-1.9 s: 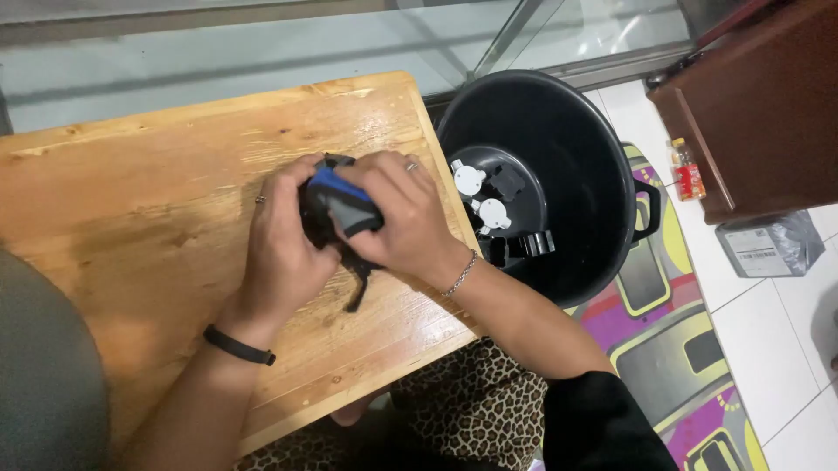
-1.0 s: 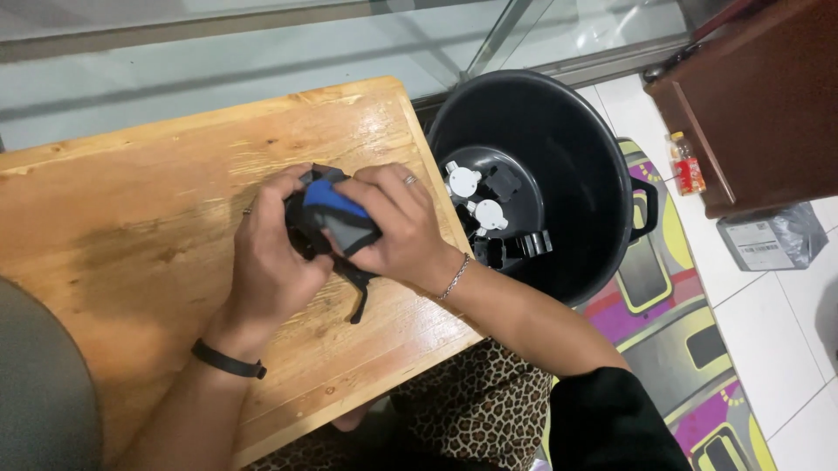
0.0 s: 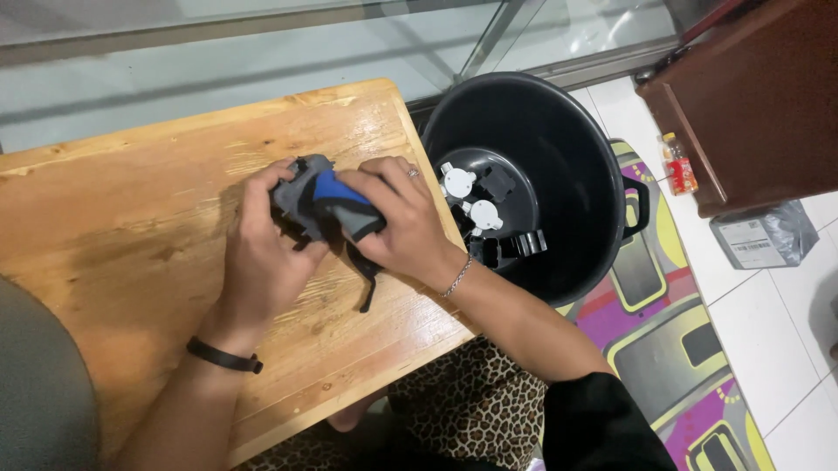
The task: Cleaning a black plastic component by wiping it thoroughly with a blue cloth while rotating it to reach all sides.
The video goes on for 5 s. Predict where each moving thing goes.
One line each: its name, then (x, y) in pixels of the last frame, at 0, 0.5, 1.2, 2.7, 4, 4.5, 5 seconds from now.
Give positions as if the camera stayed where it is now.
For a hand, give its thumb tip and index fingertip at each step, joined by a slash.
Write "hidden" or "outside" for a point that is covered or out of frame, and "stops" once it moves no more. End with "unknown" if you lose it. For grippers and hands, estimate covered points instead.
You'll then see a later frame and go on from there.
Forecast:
black plastic component: (299, 199) (304, 193) (309, 205) (306, 207) (306, 201) (309, 194) (315, 194)
blue and grey cloth: (344, 207) (341, 221) (358, 210) (346, 214) (346, 216) (332, 242) (330, 222)
left hand: (327, 234)/(290, 172) (322, 245)/(292, 179) (320, 238)/(299, 178) (325, 248)/(301, 178) (324, 234)/(292, 171) (327, 223)/(293, 173) (312, 227)/(309, 182)
right hand: (342, 212)/(339, 179) (340, 230)/(328, 187) (347, 208)/(345, 176) (328, 213)/(342, 187) (329, 214)/(339, 190) (313, 253)/(323, 226) (309, 229)/(319, 200)

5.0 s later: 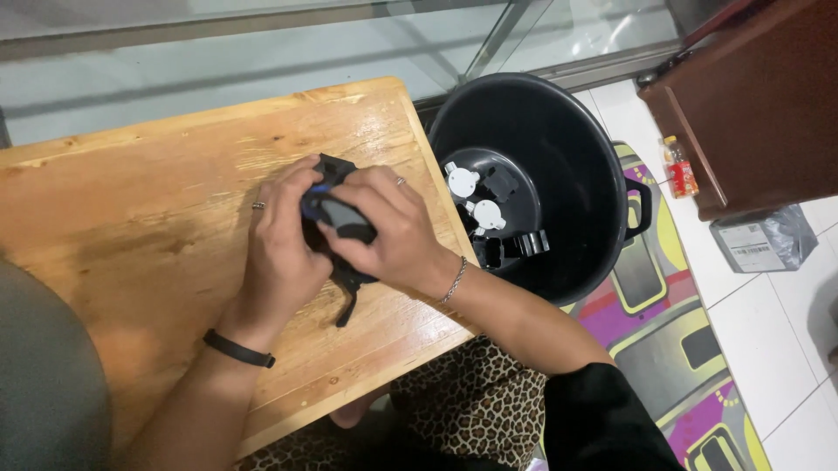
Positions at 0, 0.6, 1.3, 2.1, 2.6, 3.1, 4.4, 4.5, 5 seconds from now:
black plastic component: (325, 190) (322, 203) (319, 203) (321, 200) (324, 192) (316, 197) (315, 201) (317, 193) (319, 206)
blue and grey cloth: (340, 217) (345, 214) (348, 217) (357, 213) (346, 231) (357, 216) (366, 210) (346, 233) (361, 203)
left hand: (321, 222)/(320, 178) (323, 223)/(325, 176) (326, 225)/(321, 172) (325, 237)/(325, 170) (324, 238)/(318, 167) (342, 230)/(310, 170) (336, 237)/(305, 175) (343, 244)/(305, 175) (328, 241)/(315, 177)
right hand: (319, 224)/(330, 195) (325, 223)/(335, 189) (330, 227)/(339, 196) (335, 218)/(343, 185) (326, 244)/(331, 203) (339, 224)/(347, 191) (348, 213)/(360, 186) (325, 249)/(336, 213) (340, 202)/(351, 175)

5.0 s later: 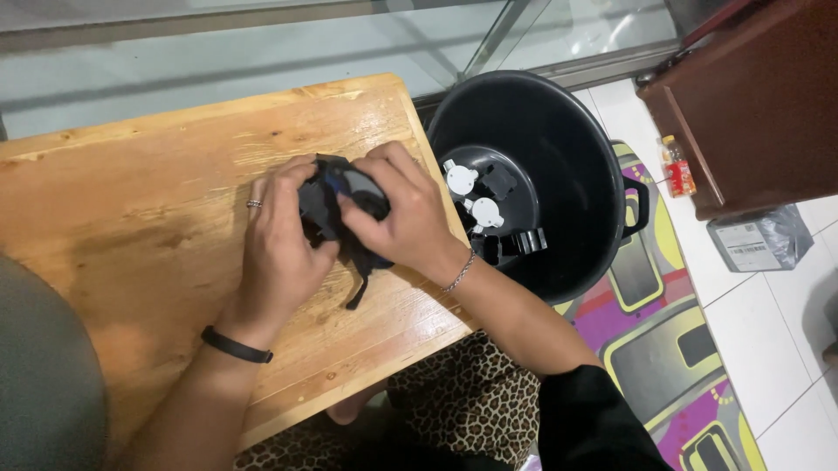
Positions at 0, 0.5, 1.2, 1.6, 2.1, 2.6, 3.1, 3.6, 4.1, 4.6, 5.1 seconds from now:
black plastic component: (317, 201) (315, 200) (312, 189) (312, 189) (307, 182) (312, 187) (315, 189) (311, 183) (311, 184) (314, 192) (314, 192)
blue and grey cloth: (359, 199) (348, 207) (367, 205) (362, 209) (349, 218) (365, 207) (367, 202) (346, 208) (357, 217) (346, 223) (358, 209)
left hand: (326, 236)/(313, 172) (329, 224)/(317, 172) (332, 235)/(299, 164) (331, 229)/(299, 167) (333, 227)/(286, 161) (331, 214)/(303, 159) (342, 222)/(312, 150) (327, 220)/(304, 146) (327, 222)/(308, 144) (321, 214)/(314, 163) (310, 204)/(319, 174)
right hand: (338, 197)/(350, 171) (328, 216)/(335, 183) (346, 204)/(357, 178) (341, 212)/(351, 185) (330, 231)/(339, 199) (340, 210)/(348, 182) (344, 210)/(353, 176) (343, 228)/(336, 179) (351, 237)/(326, 194) (337, 241)/(328, 199) (346, 225)/(346, 181)

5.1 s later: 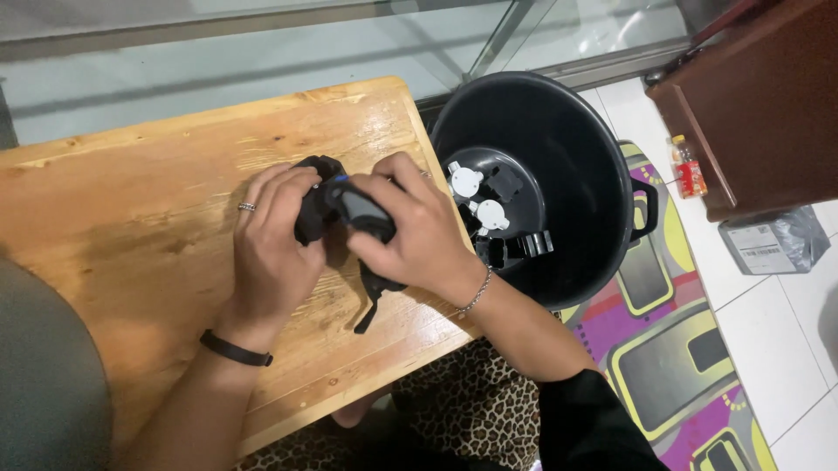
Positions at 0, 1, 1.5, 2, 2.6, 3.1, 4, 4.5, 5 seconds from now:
black plastic component: (316, 196) (320, 206) (323, 206) (321, 196) (333, 208) (320, 199) (319, 196) (324, 203) (330, 200)
blue and grey cloth: (360, 213) (374, 213) (371, 217) (375, 218) (380, 205) (381, 210) (370, 223) (371, 215) (387, 201)
left hand: (312, 208)/(320, 178) (341, 222)/(323, 171) (351, 218)/(339, 170) (342, 213)/(318, 169) (353, 222)/(340, 172) (346, 218)/(309, 186) (332, 213)/(309, 178) (352, 227)/(332, 196) (348, 215)/(328, 166)
right hand: (347, 230)/(348, 186) (359, 226)/(353, 186) (361, 227)/(351, 189) (364, 229)/(352, 193) (369, 207)/(365, 172) (364, 217)/(362, 176) (349, 227)/(347, 197) (348, 223)/(352, 184) (369, 197)/(378, 161)

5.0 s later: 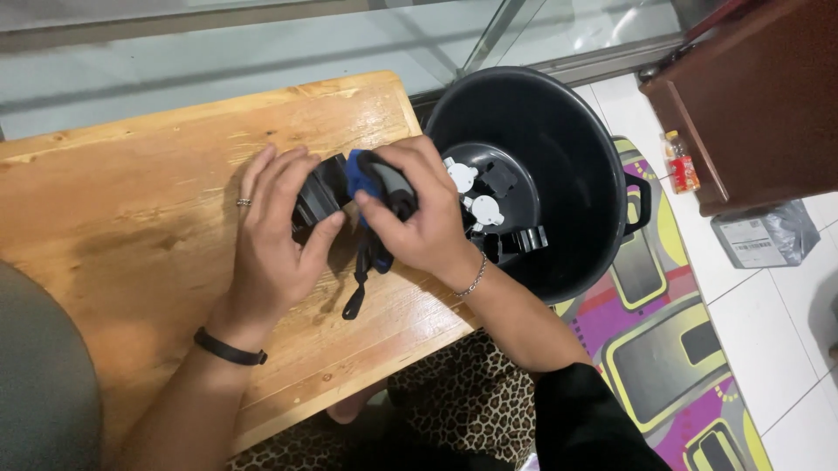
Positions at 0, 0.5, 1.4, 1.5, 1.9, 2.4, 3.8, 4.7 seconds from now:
black plastic component: (321, 194) (321, 207) (317, 204) (315, 204) (318, 206) (319, 207) (296, 191) (306, 199)
blue and grey cloth: (378, 194) (363, 208) (363, 232) (363, 231) (358, 220) (372, 199) (346, 229) (360, 201)
left hand: (339, 209)/(318, 159) (335, 228)/(327, 174) (331, 232)/(319, 178) (334, 228)/(317, 177) (333, 229)/(323, 177) (335, 228)/(323, 176) (326, 222)/(269, 144) (335, 230)/(287, 151)
right hand: (360, 190)/(369, 153) (347, 208)/(345, 178) (347, 245)/(334, 209) (348, 245)/(334, 211) (350, 234)/(338, 184) (361, 195)/(362, 160) (330, 242)/(322, 205) (349, 204)/(350, 164)

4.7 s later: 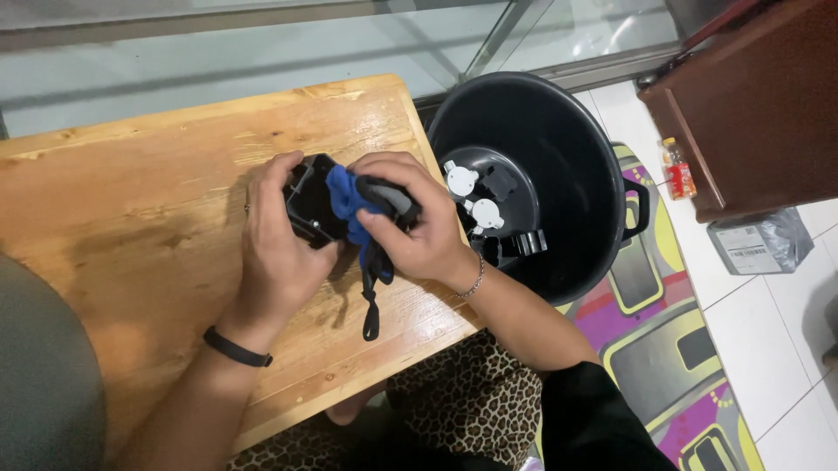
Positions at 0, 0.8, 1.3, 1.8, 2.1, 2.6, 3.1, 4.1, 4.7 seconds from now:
black plastic component: (313, 201) (332, 187) (323, 208) (308, 192) (318, 196) stops
blue and grey cloth: (368, 204) (334, 235) (369, 190) (373, 201) (377, 199) (373, 203) (371, 205) (380, 202) (385, 205)
left hand: (340, 233)/(296, 154) (339, 232)/(324, 170) (349, 238)/(311, 155) (332, 210)/(296, 152) (344, 212)/(316, 165) (343, 217)/(323, 171) stops
right hand: (357, 207)/(358, 168) (318, 243)/(314, 218) (351, 195)/(358, 168) (363, 194)/(366, 165) (364, 194)/(370, 165) (359, 206)/(354, 179) (359, 209)/(348, 180) (364, 197)/(362, 176) (364, 201)/(362, 180)

